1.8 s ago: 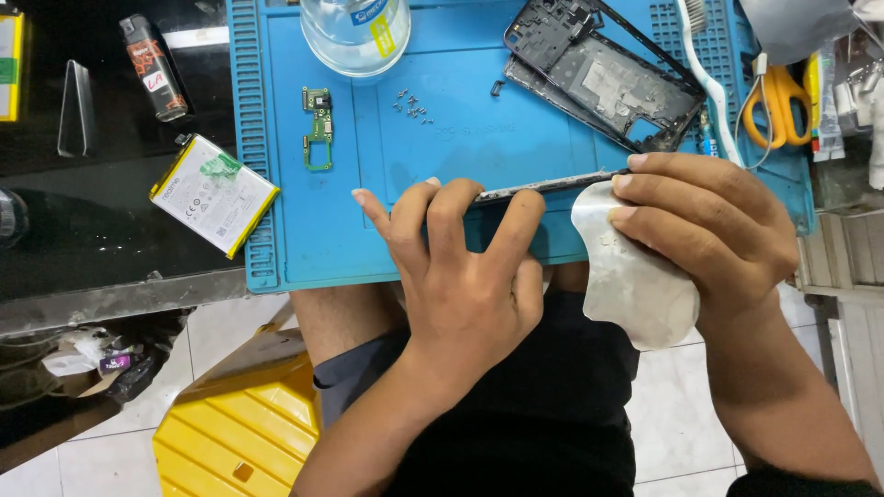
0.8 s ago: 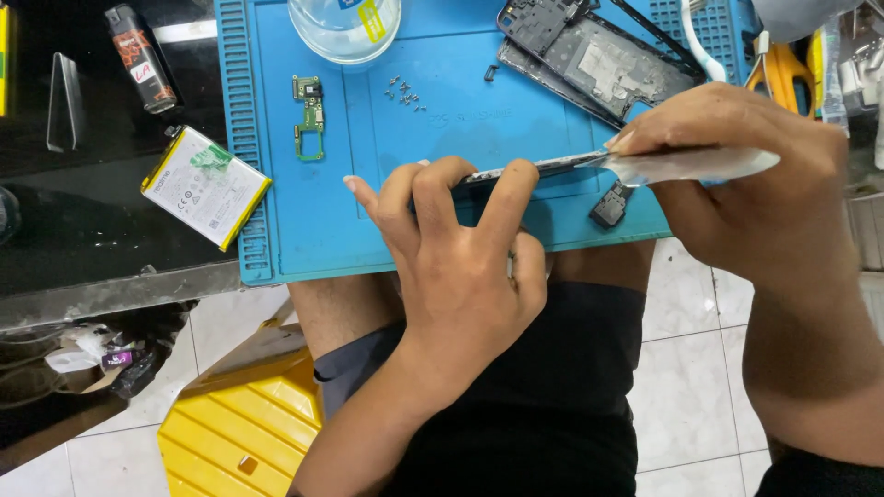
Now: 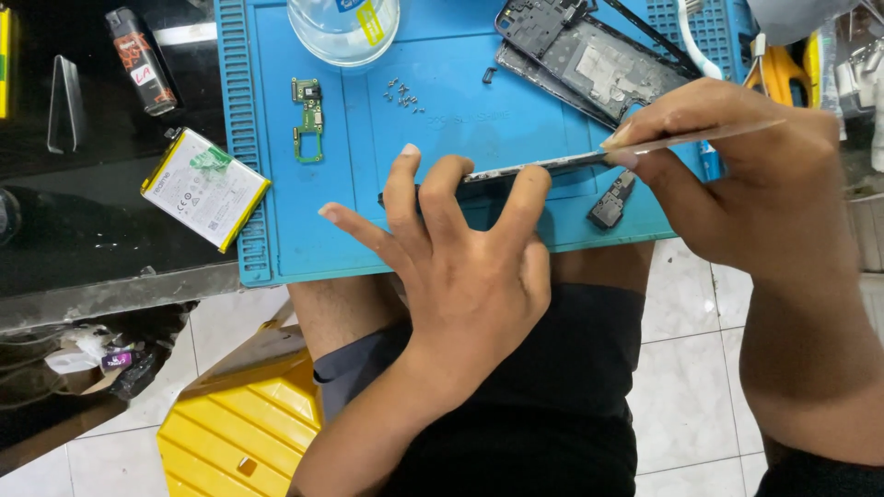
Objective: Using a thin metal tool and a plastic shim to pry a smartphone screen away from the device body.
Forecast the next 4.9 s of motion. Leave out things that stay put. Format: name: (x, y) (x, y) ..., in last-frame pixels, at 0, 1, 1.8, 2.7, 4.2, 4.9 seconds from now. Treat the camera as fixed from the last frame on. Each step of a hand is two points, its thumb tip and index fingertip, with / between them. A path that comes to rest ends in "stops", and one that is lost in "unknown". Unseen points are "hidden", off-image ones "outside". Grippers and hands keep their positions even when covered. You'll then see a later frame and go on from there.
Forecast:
black smartphone body with screen: (497, 178) (512, 174) (513, 170) (480, 186) (468, 181) (468, 181)
thin curved metal pry tool: (688, 137) (677, 113) (724, 181) (582, 260) (540, 268) (516, 271)
left hand: (503, 233)/(537, 182) (529, 242)/(566, 175) (513, 220)/(559, 172) (409, 203)/(409, 173) (402, 195)/(429, 187) (404, 196)/(431, 188)
right hand: (620, 153)/(628, 134) (619, 157)/(643, 112) (626, 178)/(654, 159) (577, 222)/(565, 211) (512, 222)/(527, 217) (507, 231)/(515, 224)

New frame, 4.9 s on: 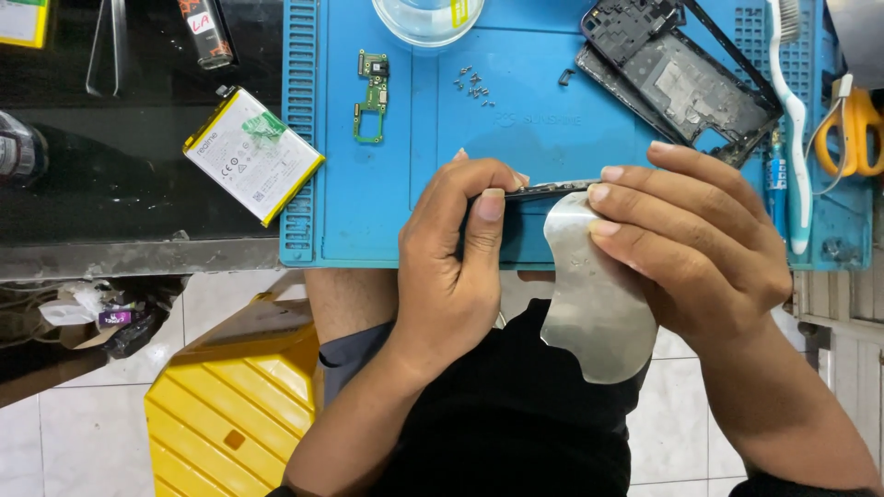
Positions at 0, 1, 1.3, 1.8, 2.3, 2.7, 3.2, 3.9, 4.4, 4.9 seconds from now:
black smartphone body with screen: (564, 188) (552, 191) (546, 193) (541, 193) (534, 196) (534, 185) (546, 191) (547, 196) (557, 194) (578, 195)
thin curved metal pry tool: (598, 289) (542, 292) (532, 294) (516, 291) (505, 284) (520, 201) (522, 170) (521, 161) (518, 152) (511, 134)
left hand: (494, 194)/(517, 188) (495, 198)/(517, 193) (492, 201)/(518, 192) (463, 211)/(518, 193) (473, 203)/(516, 193) (472, 184)/(519, 176) (476, 186)/(511, 167) (478, 188)/(494, 222) (520, 228)/(521, 199) (522, 213)/(559, 194)
right hand: (595, 246)/(603, 239) (565, 250)/(565, 239) (557, 252)/(556, 241) (547, 254)/(547, 239) (554, 242)/(543, 239) (577, 189)/(554, 175) (561, 176)/(578, 162) (560, 174)/(592, 140) (562, 168)/(593, 136) (557, 167)/(591, 127)

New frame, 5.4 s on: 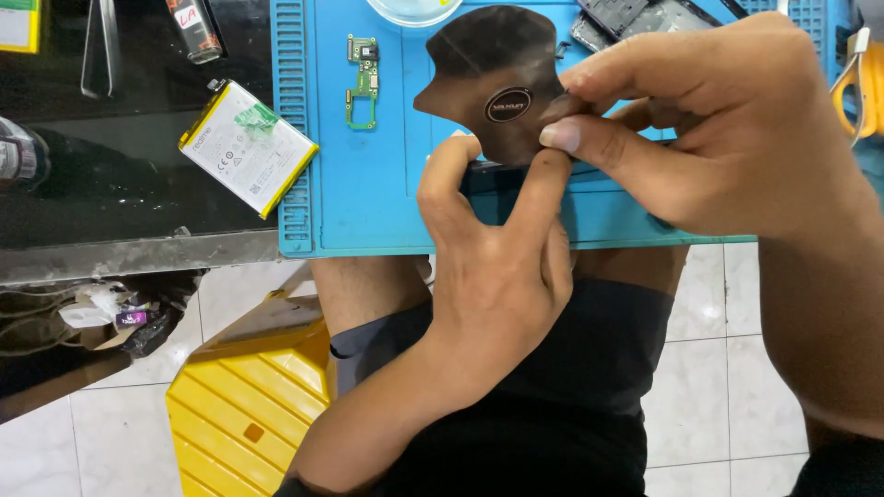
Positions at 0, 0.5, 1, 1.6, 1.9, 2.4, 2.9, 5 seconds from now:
black smartphone body with screen: (580, 166) (585, 153) (592, 156) (592, 155) (592, 156) (593, 157) (591, 158) (586, 138)
thin curved metal pry tool: (497, 86) (617, 37) (628, 257) (617, 249) (606, 248) (601, 249) (595, 250) hidden
left hand: (530, 201)/(556, 144) (528, 208)/(558, 157) (528, 216)/(559, 162) (520, 233)/(559, 168) (518, 223)/(558, 166) (523, 223)/(559, 170) (540, 217)/(558, 168) (528, 147)/(543, 112)
right hand: (551, 126)/(571, 87) (661, 32)/(635, 9) (640, 215)/(670, 206) (640, 194)/(668, 199) (626, 200)/(652, 201) (625, 193)/(648, 197) (637, 179)/(635, 191) unknown

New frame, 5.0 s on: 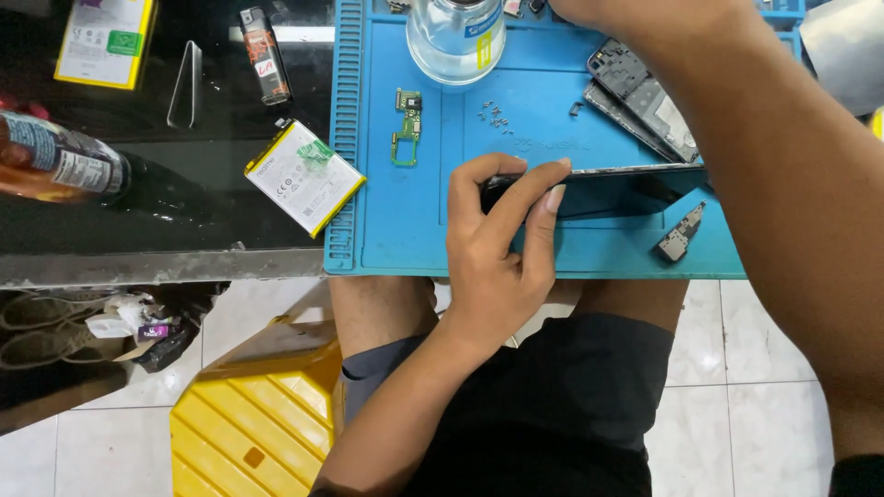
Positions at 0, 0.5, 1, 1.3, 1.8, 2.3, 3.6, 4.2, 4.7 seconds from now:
thin curved metal pry tool: hidden hidden hidden (743, 67) (693, 208) (629, 267) (608, 266) (586, 266) (575, 266)
left hand: (548, 194)/(561, 167) (546, 196)/(559, 168) (540, 195)/(544, 158) (533, 195)/(529, 151) (528, 191)/(527, 150) (530, 200)/(519, 160) (526, 206)/(530, 186) (525, 208)/(531, 195) (521, 210)/(530, 202)

